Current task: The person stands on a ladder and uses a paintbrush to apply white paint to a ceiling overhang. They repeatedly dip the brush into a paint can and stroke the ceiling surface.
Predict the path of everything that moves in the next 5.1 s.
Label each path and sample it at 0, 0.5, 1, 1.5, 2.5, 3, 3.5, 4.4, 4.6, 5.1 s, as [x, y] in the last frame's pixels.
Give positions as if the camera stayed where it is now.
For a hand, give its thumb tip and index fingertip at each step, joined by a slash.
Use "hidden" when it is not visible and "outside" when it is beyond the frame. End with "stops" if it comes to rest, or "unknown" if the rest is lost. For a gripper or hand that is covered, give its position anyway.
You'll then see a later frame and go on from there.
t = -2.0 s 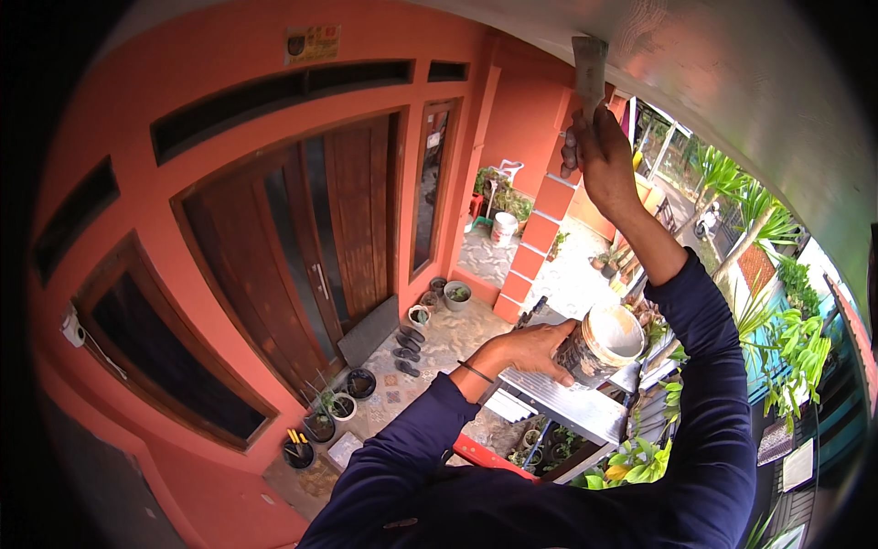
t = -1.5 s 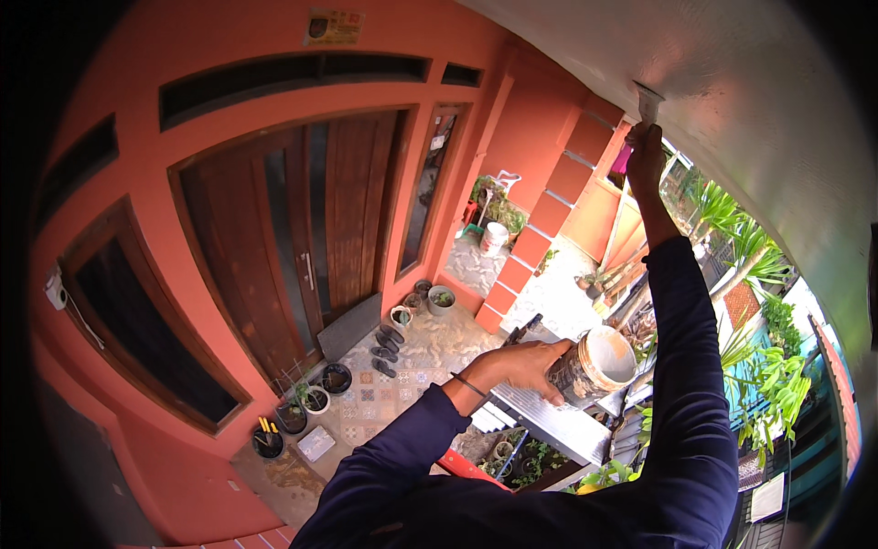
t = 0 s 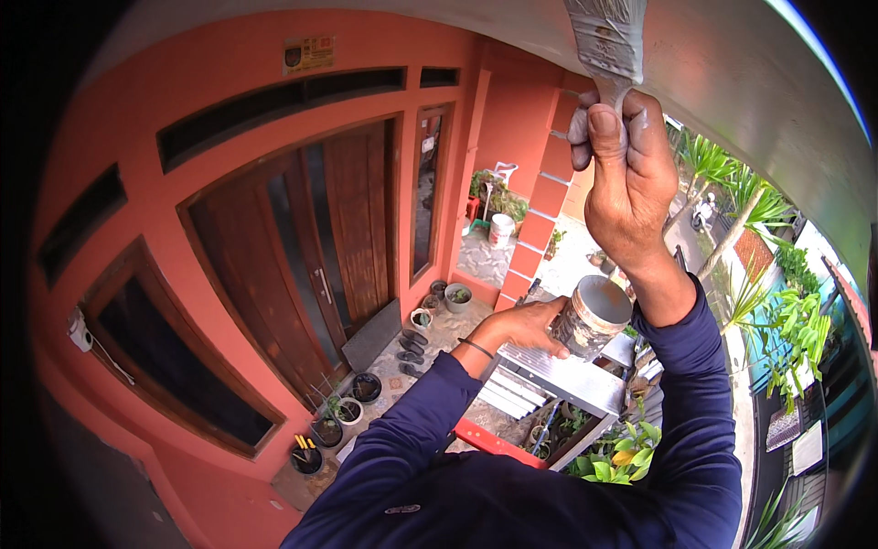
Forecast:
paintbrush: [612, 69] [582, 109] [614, 74] [624, 93] [520, 24] [521, 30] [565, 88] [551, 38] [571, 54] [586, 97]
right hand: [590, 117]/[581, 107] [592, 134]/[575, 142] [607, 113]/[577, 115] [623, 130]/[590, 128] [513, 52]/[513, 67] [515, 59]/[517, 55] [553, 108]/[550, 107] [537, 64]/[538, 63] [562, 71]/[565, 71] [568, 108]/[570, 113]

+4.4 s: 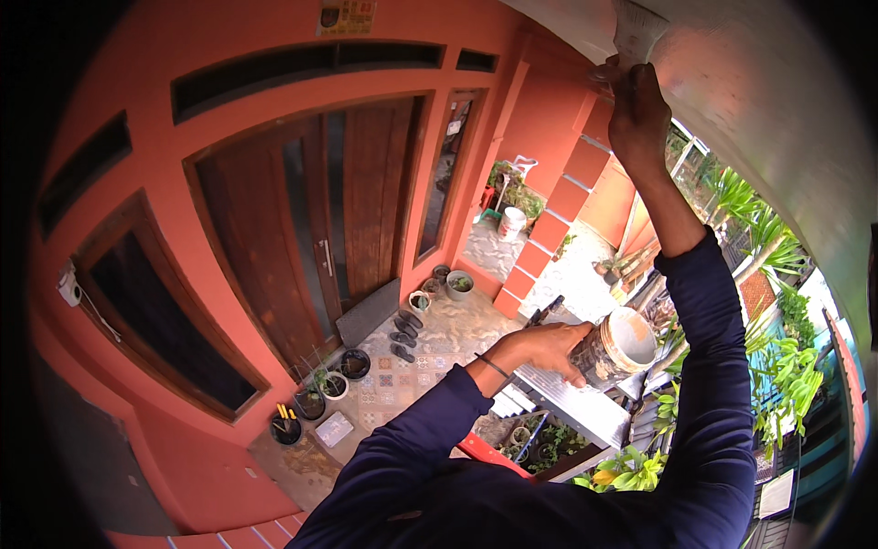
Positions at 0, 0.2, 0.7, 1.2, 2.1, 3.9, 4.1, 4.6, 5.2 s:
paintbrush: [632, 49] [639, 69] [640, 115] [608, 73] [634, 86] [689, 324] [697, 307] [581, 20] [610, 83]
left hand: [574, 388]/[590, 335] [573, 387]/[590, 334] [574, 388]/[590, 337] [574, 387]/[591, 335] [575, 386]/[595, 332] [576, 387]/[606, 330] [580, 386]/[608, 330] [583, 383]/[602, 337] [581, 386]/[601, 336]
right hand: [612, 73]/[612, 72] [627, 84]/[630, 85] [620, 121]/[620, 128] [584, 90]/[576, 101] [615, 113]/[611, 119] [696, 353]/[685, 354] [707, 332]/[708, 323] [587, 52]/[604, 30] [608, 115]/[607, 104]

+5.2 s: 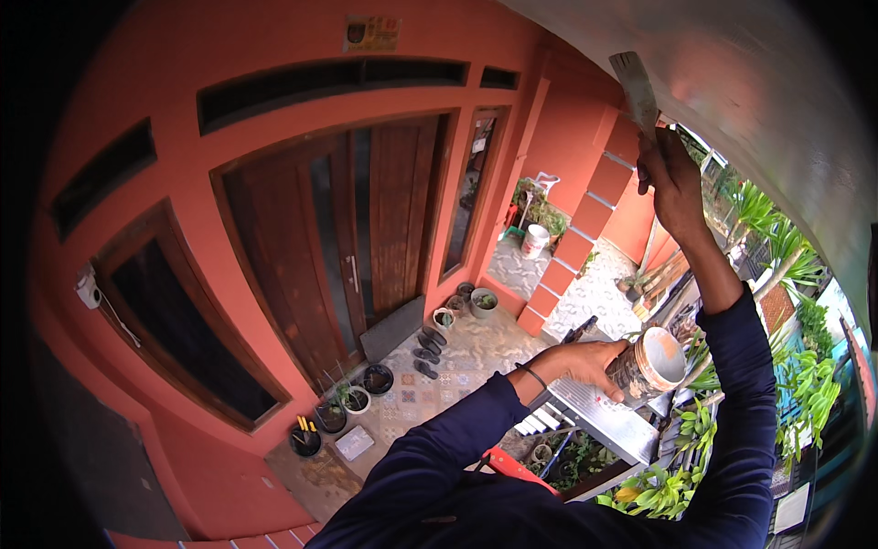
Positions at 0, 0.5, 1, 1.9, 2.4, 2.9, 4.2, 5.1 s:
paintbrush: [643, 107] [635, 56] [652, 99] [656, 105] [640, 99] [614, 69] [629, 82] [558, 41]
right hand: [643, 140]/[640, 128] [632, 80]/[638, 75] [651, 119]/[655, 121] [648, 129]/[645, 127] [628, 108]/[626, 115] [594, 104]/[598, 98] [605, 131]/[608, 120] [541, 67]/[538, 76]

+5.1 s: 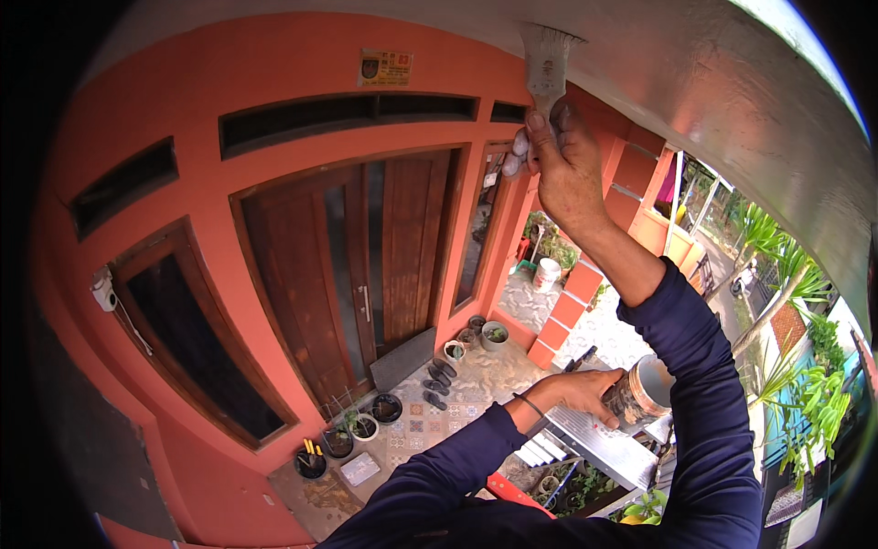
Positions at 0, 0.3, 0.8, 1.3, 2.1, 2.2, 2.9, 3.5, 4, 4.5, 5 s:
paintbrush: [545, 85] [512, 119] [694, 141] [489, 116] [582, 136] [629, 108] [697, 158] [717, 348] [700, 390] [680, 403] [665, 412]
small paint can: [639, 393] [641, 395] [641, 394] [637, 396] [637, 396] [637, 395] [636, 395] [648, 398] [649, 400] [645, 404] [645, 413]
right hand: [529, 111]/[528, 119] [526, 164]/[513, 175] [695, 210]/[660, 231] [495, 149]/[480, 177] [606, 184]/[581, 211] [645, 166]/[615, 196] [697, 188]/[672, 196] [730, 385]/[739, 373] [724, 407]/[732, 394] [703, 417]/[707, 409] [685, 431]/[688, 421]

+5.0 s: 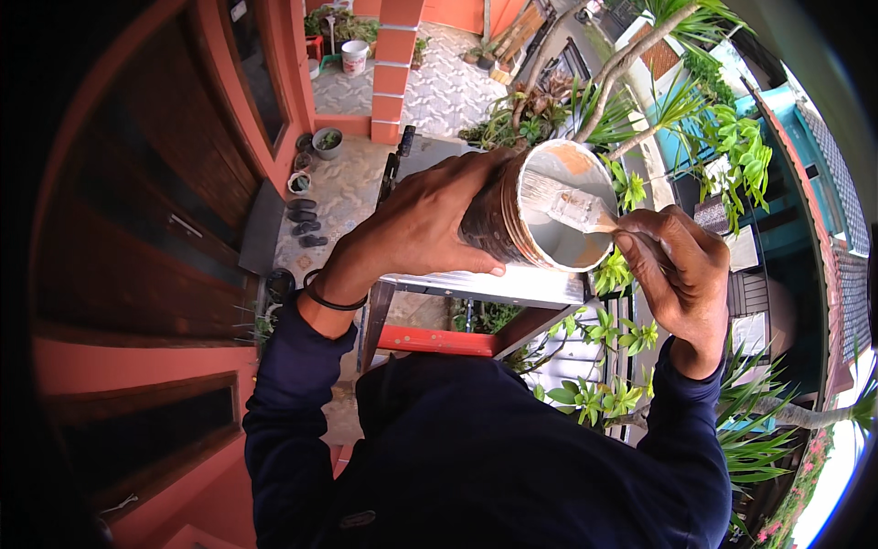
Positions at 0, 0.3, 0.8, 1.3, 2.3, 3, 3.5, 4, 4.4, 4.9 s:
paintbrush: [579, 210] [567, 210] [562, 214] [585, 199] [595, 188] [596, 183] [590, 183] [644, 144] outside hidden
small paint can: [540, 209] [542, 213] [542, 214] [540, 204] [533, 193] [524, 188] [520, 190] [522, 182] [529, 178] [536, 177]
left hand: [493, 268]/[511, 149] [497, 270]/[508, 157] [495, 269]/[510, 153] [496, 263]/[505, 147] [497, 257]/[495, 157] [493, 257]/[493, 150] [494, 258]/[492, 159] [497, 251]/[492, 142] [500, 250]/[493, 144] [507, 250]/[488, 139]
right hand: [626, 239]/[627, 223] [616, 238]/[616, 224] [614, 234]/[613, 226] [634, 222]/[634, 216] [642, 214]/[643, 212] [641, 212]/[638, 207] [619, 225]/[627, 217] [647, 177]/[651, 162] outside unknown

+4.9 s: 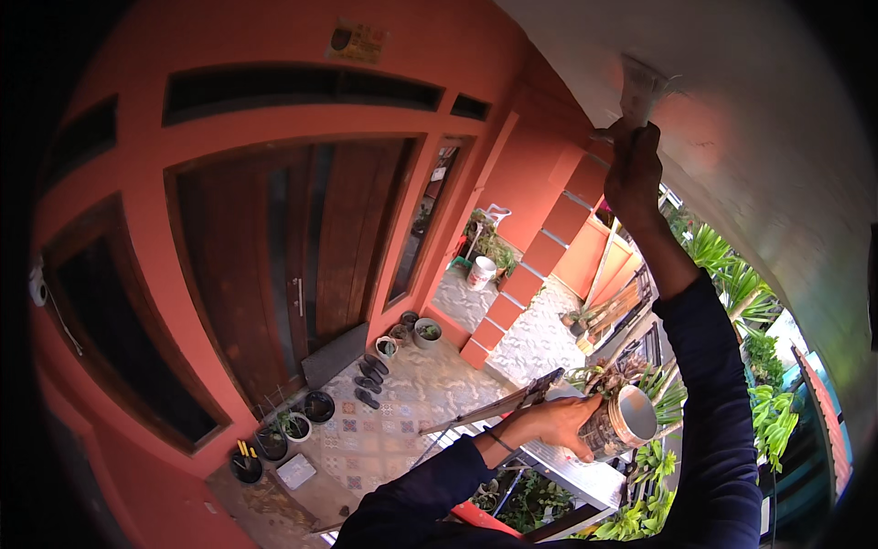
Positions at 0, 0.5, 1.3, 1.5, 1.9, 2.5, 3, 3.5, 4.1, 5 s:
paintbrush: [635, 106] [623, 128] [611, 133] [602, 135] [628, 113] [632, 146] [621, 163] [619, 144] [650, 158] [644, 144]
left hand: [583, 461]/[594, 393] [586, 465]/[594, 405] [584, 466]/[593, 403] [585, 462]/[597, 400] [583, 461]/[593, 399] [585, 468]/[592, 406] [586, 471]/[598, 410] stops
right hand: [621, 132]/[624, 135] [612, 150]/[616, 150] [597, 152]/[589, 163] [587, 170]/[580, 170] [612, 146]/[612, 141] [617, 166]/[624, 163] [612, 174]/[610, 176] [609, 157]/[605, 164] [632, 177]/[638, 174] [632, 158]/[635, 160]

